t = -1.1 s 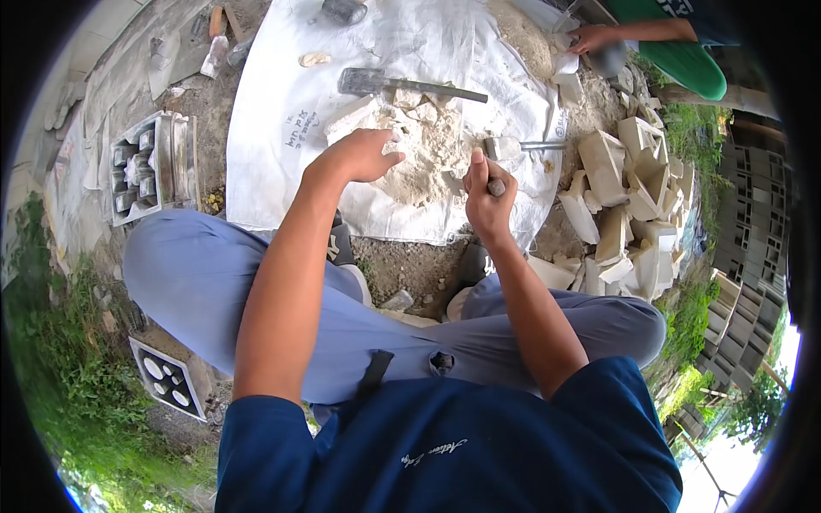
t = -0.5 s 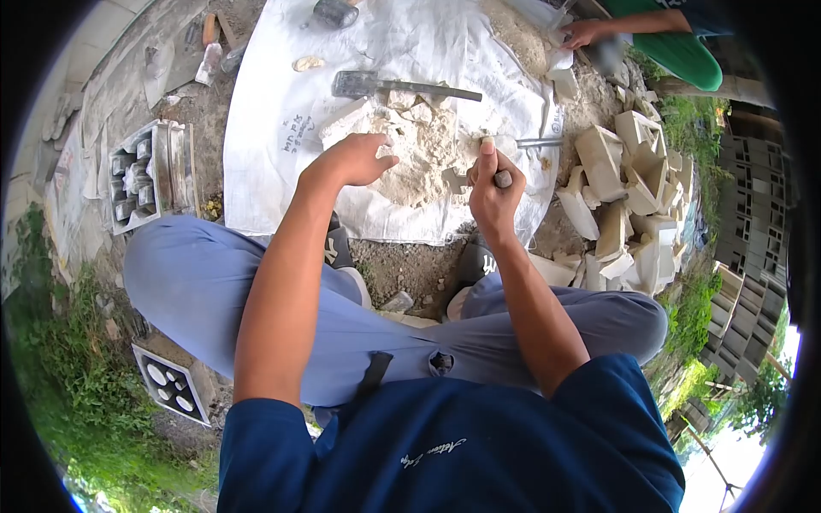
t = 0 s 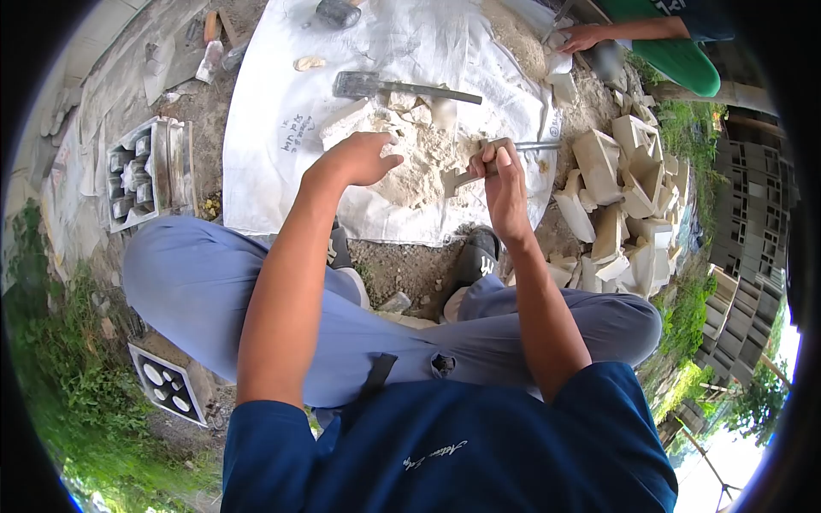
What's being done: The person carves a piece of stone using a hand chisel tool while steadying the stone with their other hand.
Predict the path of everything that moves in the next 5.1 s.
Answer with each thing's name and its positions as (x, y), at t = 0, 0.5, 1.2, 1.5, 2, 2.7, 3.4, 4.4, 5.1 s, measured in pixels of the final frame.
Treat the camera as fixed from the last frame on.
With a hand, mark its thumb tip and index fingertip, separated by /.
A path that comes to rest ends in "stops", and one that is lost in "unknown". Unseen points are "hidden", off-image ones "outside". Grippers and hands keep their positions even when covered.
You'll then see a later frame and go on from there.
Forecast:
hand chisel tool with wooden handle: (476, 172) (478, 185) (443, 189) (455, 206) (452, 194) (454, 195) (465, 196) (465, 198) (471, 201)
right hand: (502, 149)/(486, 162) (501, 165)/(491, 179) (447, 185)/(450, 181) (456, 204)/(460, 199) (450, 199)/(455, 193) (450, 205)/(456, 198) (463, 201)/(468, 195) stops

